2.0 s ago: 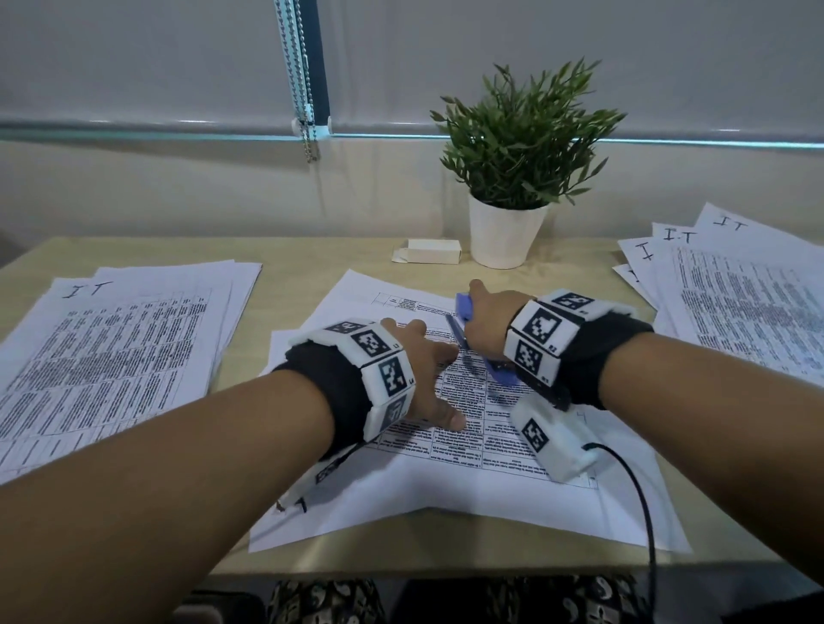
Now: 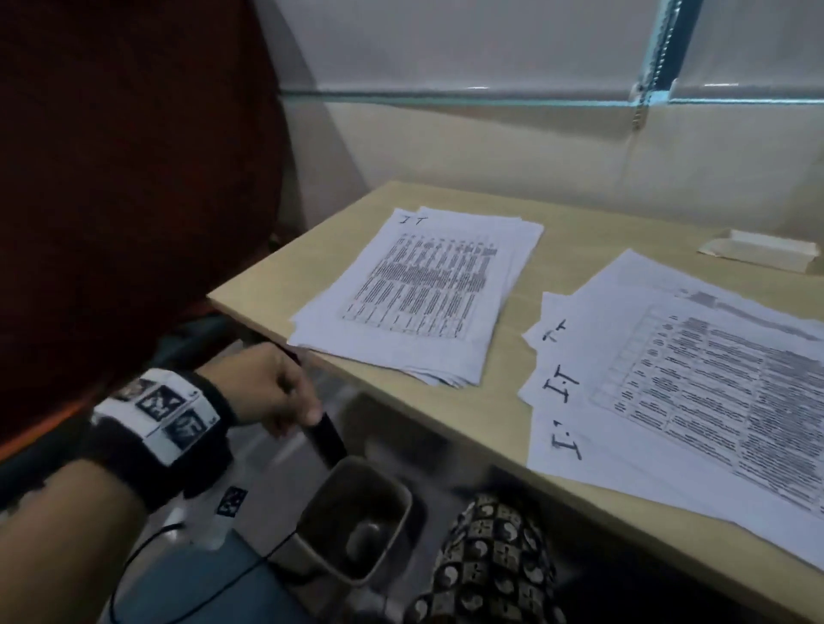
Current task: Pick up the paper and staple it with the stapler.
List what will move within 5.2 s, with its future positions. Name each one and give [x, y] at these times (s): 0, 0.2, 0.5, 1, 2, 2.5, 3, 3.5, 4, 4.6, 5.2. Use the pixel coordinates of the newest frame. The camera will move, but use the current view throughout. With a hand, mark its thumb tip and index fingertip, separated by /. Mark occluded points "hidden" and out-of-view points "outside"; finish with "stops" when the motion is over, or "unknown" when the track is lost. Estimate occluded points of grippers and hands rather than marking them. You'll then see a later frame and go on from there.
printed sheets marked I.T: [702, 392] [702, 392] [702, 392] [757, 335] outside outside outside outside outside outside outside

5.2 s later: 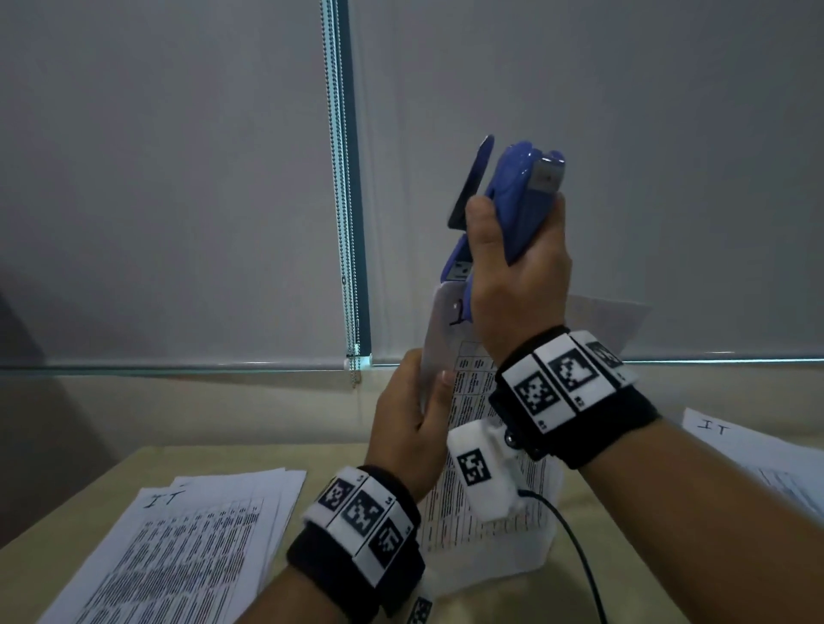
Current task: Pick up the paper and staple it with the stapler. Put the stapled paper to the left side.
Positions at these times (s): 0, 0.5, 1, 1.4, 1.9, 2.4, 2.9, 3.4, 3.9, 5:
blue stapler: [509, 212] [537, 223] [502, 388] [593, 503] [605, 522] [605, 522] [605, 522] [605, 522] [605, 522] [476, 554]
printed sheets marked I.T: [489, 431] [478, 442] [231, 511] [173, 599] [162, 592] stops
printed sheets marked I.T: [772, 470] [772, 470] [772, 470] [772, 470] [772, 470] outside outside outside outside outside
left hand: [454, 370]/[464, 366] [435, 432]/[428, 415] [144, 487]/[173, 479] [95, 592]/[115, 575] [404, 479]/[410, 481] [552, 551]/[553, 552] [543, 459]/[490, 437] [523, 485]/[510, 471] [337, 595]/[311, 515] outside/[455, 605]
right hand: [476, 202]/[505, 191] [512, 201]/[523, 188] [481, 356]/[496, 378] [567, 505]/[596, 506] [682, 500]/[704, 488] [766, 569]/[778, 553] [712, 463]/[711, 480] [610, 500]/[584, 475] outside/[517, 620] [475, 558]/[448, 504]

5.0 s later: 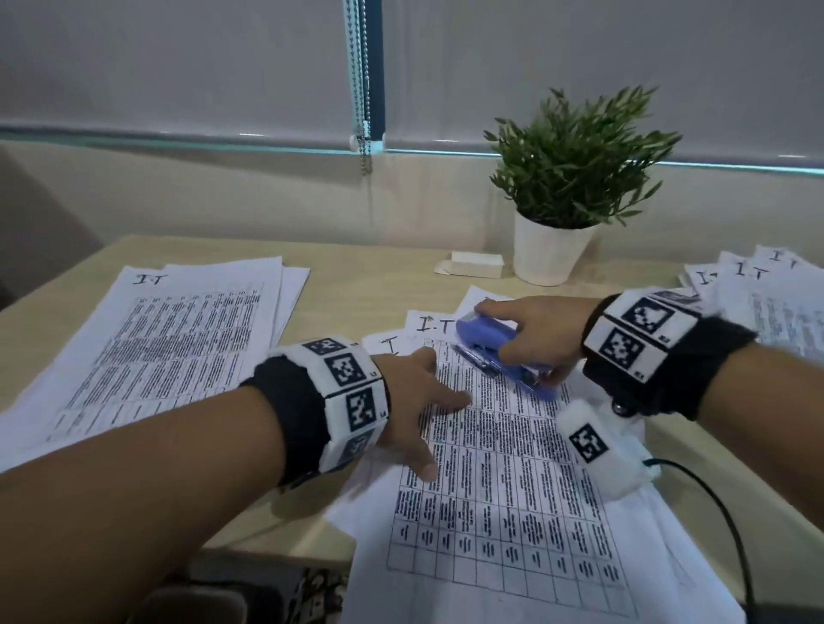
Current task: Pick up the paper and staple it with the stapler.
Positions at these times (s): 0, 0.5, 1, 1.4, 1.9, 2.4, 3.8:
blue stapler: [500, 351] [483, 351] [476, 297] [600, 387] [555, 372] [539, 327] hidden
printed sheets marked I.T: [502, 470] [499, 468] [512, 459] [500, 435] [500, 443] [505, 439] [501, 403]
left hand: [441, 476]/[473, 392] [439, 472]/[475, 391] [459, 483]/[472, 393] [525, 478]/[508, 385] [525, 476]/[510, 389] [535, 461]/[509, 369] unknown
right hand: [501, 353]/[473, 303] [487, 346]/[453, 315] [484, 300]/[470, 276] [604, 379]/[575, 331] [545, 348]/[552, 359] [534, 320]/[525, 284] unknown

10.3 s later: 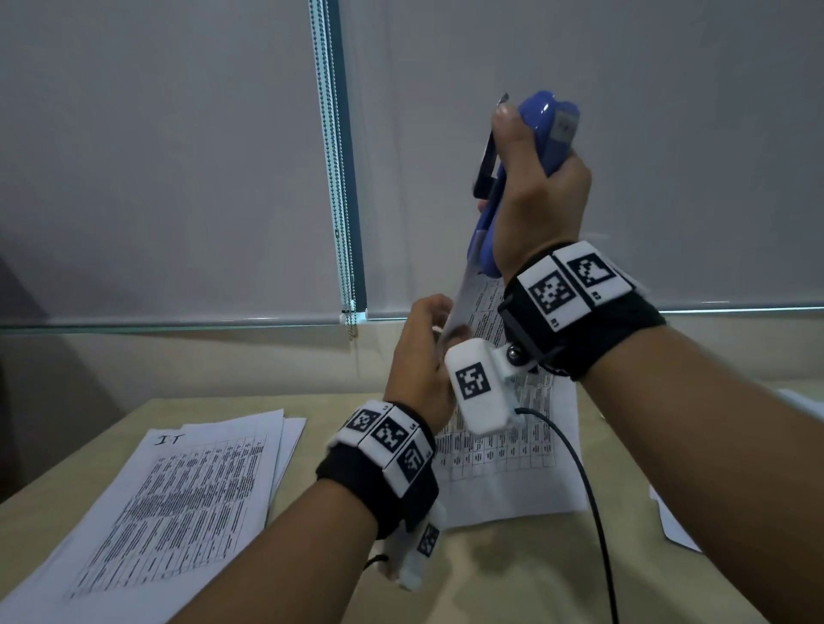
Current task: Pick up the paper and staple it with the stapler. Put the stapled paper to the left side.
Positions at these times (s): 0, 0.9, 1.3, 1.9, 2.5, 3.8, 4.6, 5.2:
blue stapler: [525, 167] [500, 397] [562, 431] [596, 449] [596, 449] [586, 452] [490, 504] [485, 514]
printed sheets marked I.T: [509, 399] [201, 503] [182, 504] stops
printed sheets marked I.T: [682, 521] [682, 521] [682, 521] [761, 442] [716, 406] [478, 609] outside outside
left hand: [479, 329]/[467, 318] [152, 488]/[143, 493] [218, 439]/[207, 432] [517, 456]/[511, 449] [574, 412]/[536, 386] [415, 582]/[443, 508] [444, 586]/[433, 518] [433, 598]/[451, 507]
right hand: [497, 106]/[502, 159] [487, 377]/[513, 396] [556, 417]/[579, 414] [655, 463]/[691, 461] [775, 326]/[753, 315] [569, 443]/[593, 423] [495, 505]/[496, 488] [474, 501]/[455, 461]

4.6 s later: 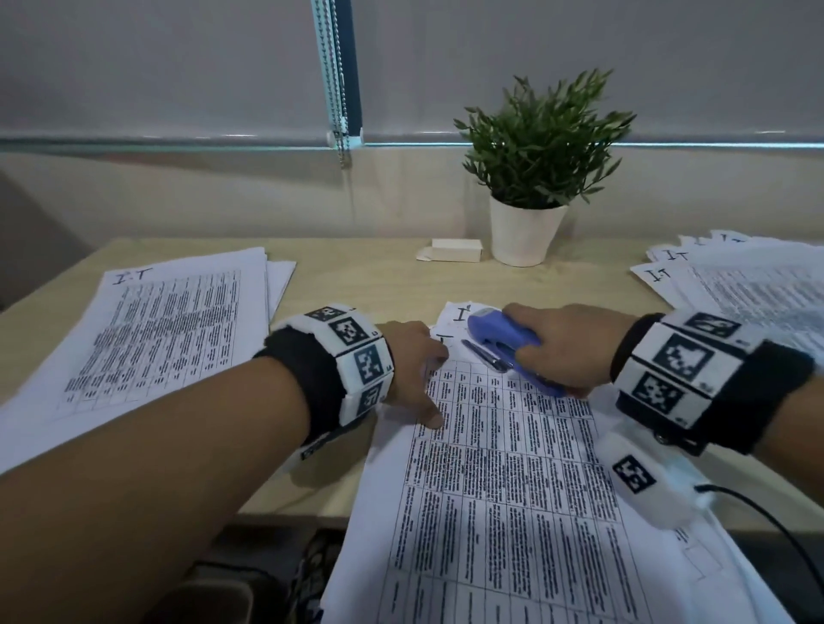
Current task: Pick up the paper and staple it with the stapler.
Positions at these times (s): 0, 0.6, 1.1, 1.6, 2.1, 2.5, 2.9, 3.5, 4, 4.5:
blue stapler: [510, 349] [501, 359] [482, 348] [455, 340] [565, 310] [552, 345] [524, 332] [484, 286] [484, 272] [494, 285]
printed sheets marked I.T: [509, 476] [500, 475] [502, 462] [522, 483] [511, 413] [504, 405] [497, 400] [508, 404] [503, 396] [503, 396]
left hand: [451, 424]/[440, 362] [438, 435]/[461, 352] [434, 434]/[455, 351] [444, 438]/[455, 357] [481, 408]/[430, 344] [508, 438]/[499, 350] [505, 433]/[505, 347] [506, 432]/[508, 350] [482, 306]/[473, 298] [459, 307]/[464, 311]
right hand: [513, 351]/[515, 334] [488, 347]/[468, 306] [473, 339]/[453, 295] [450, 328]/[443, 302] [541, 295]/[551, 292] [539, 319]/[524, 291] [520, 311]/[500, 280] [472, 273]/[472, 249] [483, 283]/[464, 226] [489, 300]/[472, 233]

